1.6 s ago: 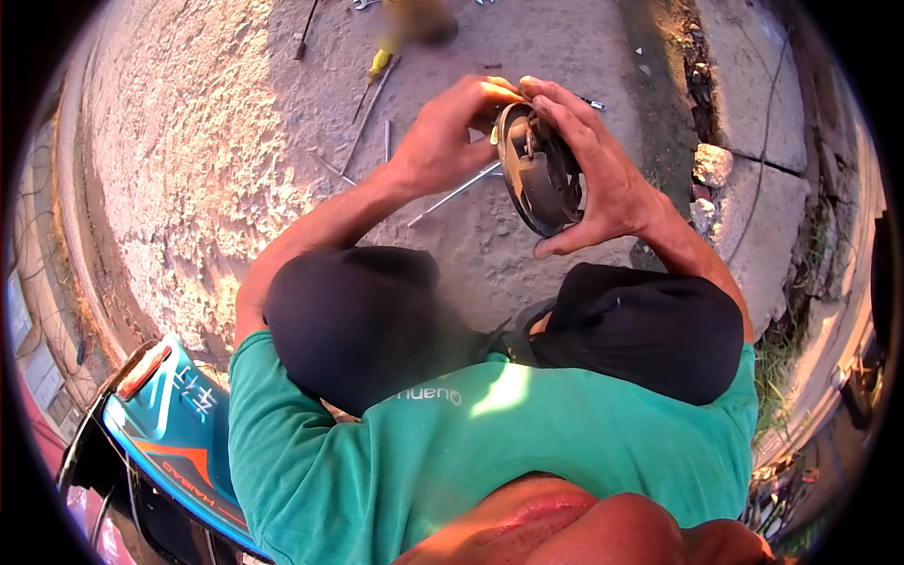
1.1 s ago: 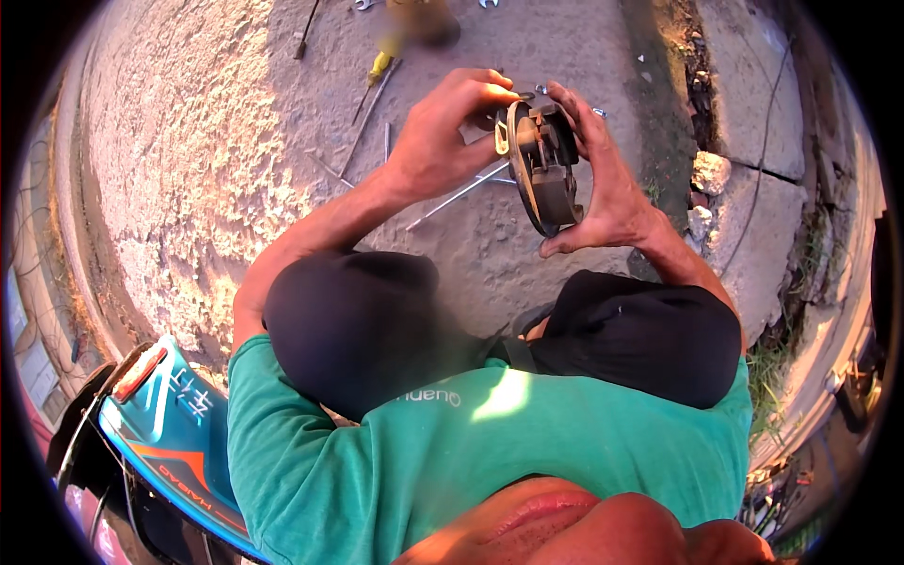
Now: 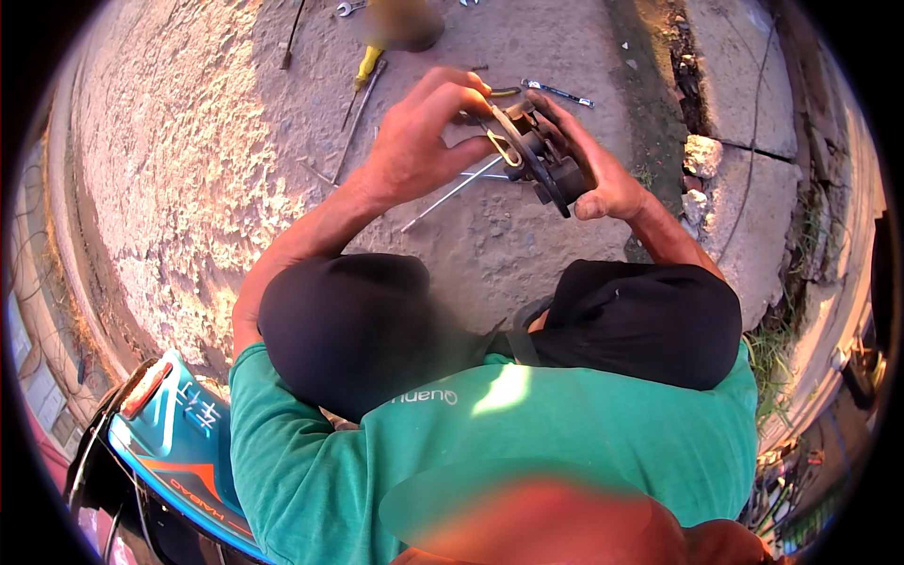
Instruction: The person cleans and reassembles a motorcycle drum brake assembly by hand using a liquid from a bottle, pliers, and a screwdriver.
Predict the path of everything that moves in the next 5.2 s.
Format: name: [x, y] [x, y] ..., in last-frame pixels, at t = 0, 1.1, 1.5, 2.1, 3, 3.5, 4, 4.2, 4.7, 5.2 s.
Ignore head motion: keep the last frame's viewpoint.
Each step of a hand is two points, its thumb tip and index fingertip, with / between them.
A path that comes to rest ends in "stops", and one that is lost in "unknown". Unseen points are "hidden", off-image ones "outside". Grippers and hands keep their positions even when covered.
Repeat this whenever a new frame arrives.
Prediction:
metal brake lever arm: [496, 138] [517, 132] [525, 117] [512, 126] [510, 124] [522, 126] [506, 124] [510, 121] [518, 122] [517, 124]
left hand: [483, 136]/[485, 106] [500, 146]/[493, 112] [507, 145]/[505, 106] [509, 145]/[515, 112] [497, 141]/[513, 117] [510, 136]/[526, 111] [508, 137]/[511, 110] [512, 144]/[513, 111] [520, 136]/[523, 106] [513, 142]/[522, 111]
right hand: [576, 214]/[530, 97] [588, 134]/[519, 129] [604, 111]/[530, 118] [575, 120]/[518, 128] [559, 139]/[507, 130] [572, 110]/[521, 122] [557, 121]/[517, 129] [569, 105]/[517, 120] stops

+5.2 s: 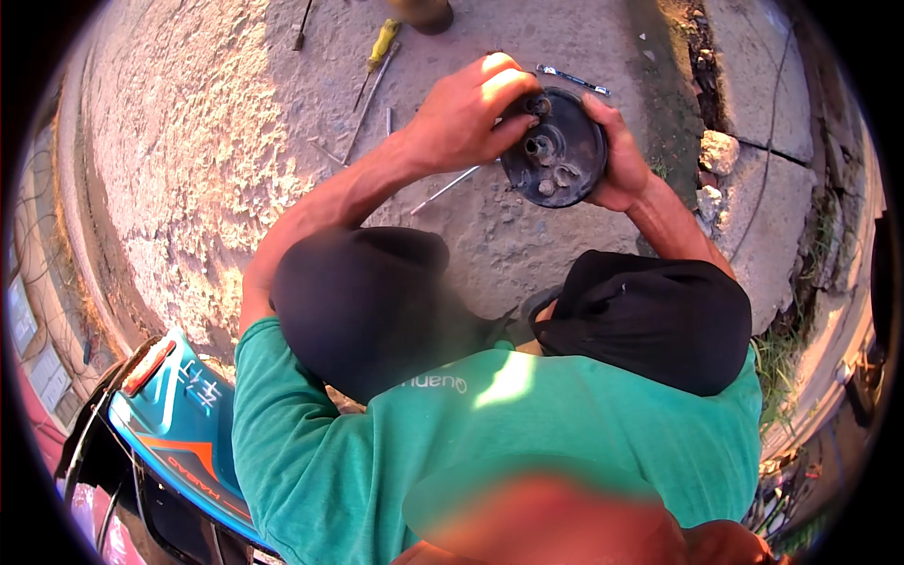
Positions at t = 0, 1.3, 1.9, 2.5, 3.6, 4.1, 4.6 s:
round black drum brake plate: [554, 147] [552, 150] [590, 110] [545, 85] [475, 97] [490, 104] [490, 112]
metal brake lever arm: [531, 106] [535, 112] [526, 86] [518, 62] [452, 68] [465, 74] [467, 78]
left hand: [527, 124]/[536, 92] [536, 94]/[511, 87] [575, 103]/[530, 102] [511, 58]/[486, 98] [446, 83]/[440, 55] [462, 87]/[454, 66] [466, 89]/[458, 68]
right hand: [586, 91]/[531, 105] [595, 113]/[531, 111] [614, 102]/[544, 65] [546, 40]/[507, 70] [472, 52]/[467, 65] [485, 64]/[482, 71] [490, 70]/[484, 79]

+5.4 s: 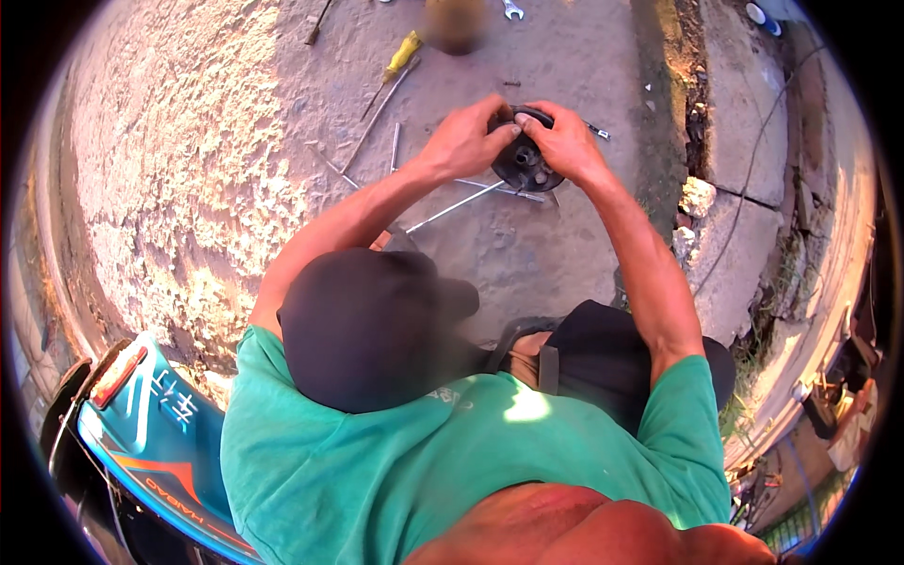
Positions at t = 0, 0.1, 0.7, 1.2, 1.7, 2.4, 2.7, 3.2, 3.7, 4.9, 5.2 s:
round black drum brake plate: [525, 153] [519, 154] [541, 153] [539, 139] [562, 125] [565, 122] [566, 113] [574, 112] [521, 122] [522, 126] [527, 119]
silver T-handle socket wrench: [473, 184] [473, 184] [473, 184] [473, 184] [473, 184] [467, 184] [465, 184] [412, 170] [405, 172] stops
left hand: [515, 132]/[505, 121] [514, 126]/[501, 120] [512, 141]/[499, 133] [424, 130]/[413, 123] [386, 139]/[378, 138] [414, 186]/[412, 173] [413, 179]/[407, 174] [346, 177]/[341, 174] [489, 100]/[495, 73] [415, 116]/[404, 105] [419, 121]/[410, 108]
right hand: [521, 118]/[525, 109] [517, 117]/[523, 107] [538, 125]/[539, 120] [546, 105]/[548, 107] [576, 89]/[567, 96] [589, 85]/[568, 92] [589, 83]/[560, 85] [595, 78]/[565, 75] [537, 92]/[523, 75] [538, 96]/[524, 93] [552, 90]/[539, 91]

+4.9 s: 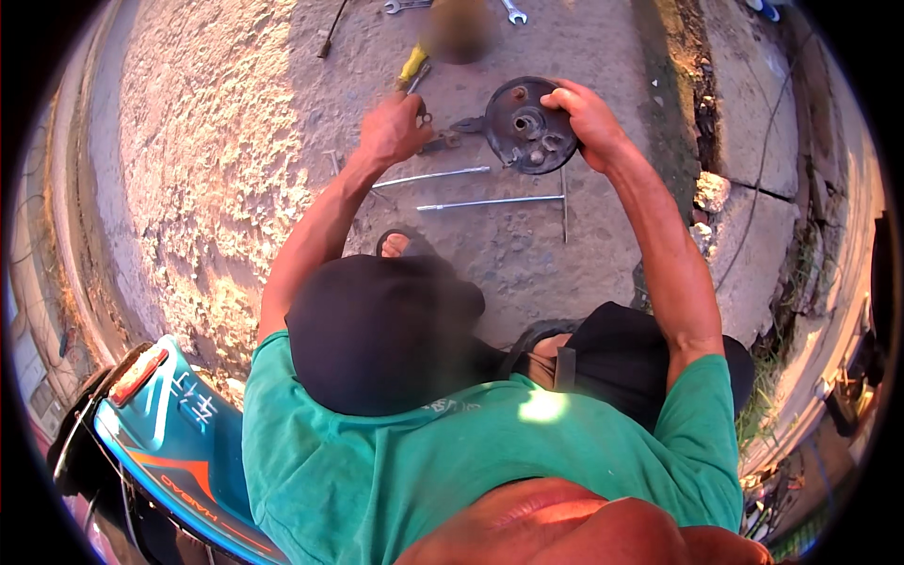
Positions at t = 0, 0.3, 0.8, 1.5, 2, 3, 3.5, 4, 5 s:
round black drum brake plate: [531, 126] [536, 119] [551, 108] [572, 103] [565, 96] [552, 110] [550, 114] [549, 118] [565, 128]
bottle with red nozzle cap: [459, 28] [459, 28] [459, 28] [441, 25] [438, 76] [440, 78] [435, 84] [426, 88] [456, 60]
left hand: [428, 123]/[416, 112] [432, 127]/[422, 115] [447, 78]/[426, 51] [457, 56]/[437, 21] [386, 118]/[386, 71] [356, 105]/[373, 64] [359, 117]/[369, 73] [353, 119]/[363, 77] [457, 104]/[447, 57]
right hand: [544, 96]/[531, 93] [558, 90]/[546, 91] [578, 86]/[557, 84] [596, 82]/[580, 78] [596, 76]/[573, 71] [578, 82]/[556, 84] [575, 87]/[554, 89] [573, 91]/[550, 93] [595, 105]/[562, 101]

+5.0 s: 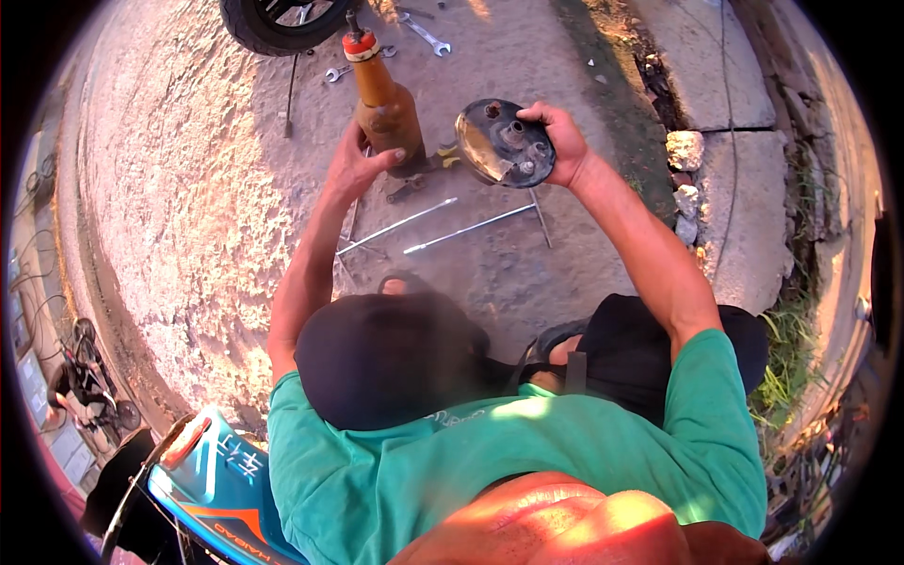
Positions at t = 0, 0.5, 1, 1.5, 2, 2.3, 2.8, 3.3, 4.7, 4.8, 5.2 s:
round black drum brake plate: [504, 143] [498, 153] [486, 157] [480, 159] [484, 158] [513, 156] [511, 155] [537, 121] [538, 133] [533, 132] [533, 150]
bottle with red nozzle cap: [386, 116] [399, 97] stops
yellow and black pliers: [446, 155] [446, 155] [446, 155] [446, 155] [446, 155] [446, 155] [446, 155] [446, 155] [431, 167] [443, 183] [470, 137]
left hand: [403, 152]/[387, 111] [422, 123]/[401, 90] [414, 129]/[386, 99] [432, 177]/[437, 153] [445, 169]/[452, 150] [476, 166]/[476, 155] [474, 177]/[476, 159] [439, 177]/[431, 153] [439, 189]/[451, 161] [450, 207]/[451, 173] [466, 179]/[461, 117]
right hand: [524, 111]/[493, 118] [516, 118]/[489, 120] [501, 125]/[482, 123] [493, 133]/[473, 123] [504, 111]/[474, 118] [538, 98]/[484, 115] [539, 106]/[490, 123] [573, 79]/[524, 83] [567, 89]/[523, 93] [566, 91]/[523, 94] [557, 105]/[521, 106]

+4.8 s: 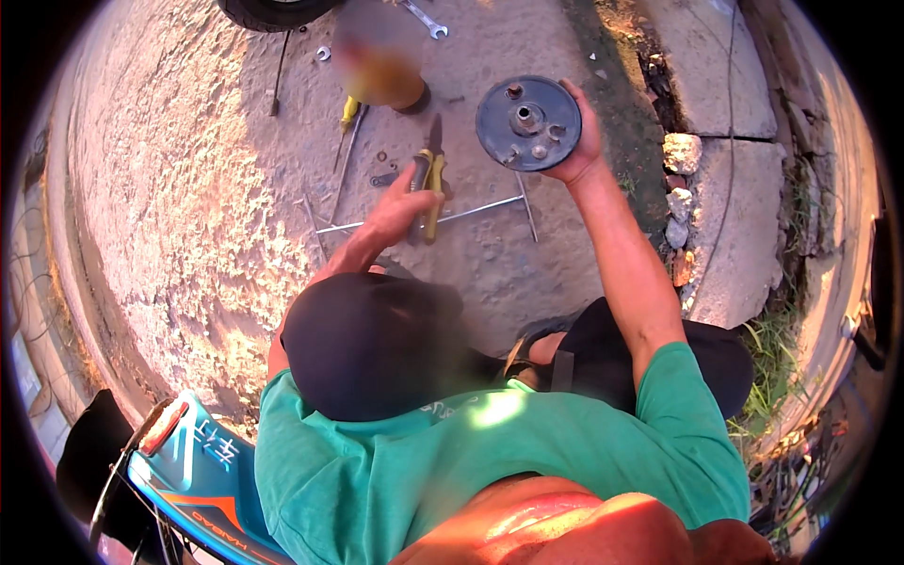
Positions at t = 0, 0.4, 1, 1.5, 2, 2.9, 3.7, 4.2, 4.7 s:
round black drum brake plate: [528, 123] [526, 141] [519, 145] [519, 150] [512, 152] [512, 155] [506, 152] stops
yellow and black pliers: [429, 169] [460, 124] [437, 123] [448, 107] [460, 128] [462, 146] [423, 128] [437, 137] [433, 182]
left hand: [435, 195]/[439, 159] [453, 167]/[453, 102] [447, 146]/[462, 94] [434, 146]/[439, 88] [430, 167]/[453, 114] [425, 182]/[445, 133] [419, 174]/[426, 123] [416, 181]/[440, 134] [424, 208]/[428, 170]
right hand: [567, 83]/[521, 82] [555, 97]/[517, 95] [542, 107]/[505, 103] [537, 111]/[501, 108] [530, 109]/[490, 110] [526, 112]/[486, 116] [523, 113]/[488, 115] [526, 113]/[494, 112] [519, 101]/[485, 110]

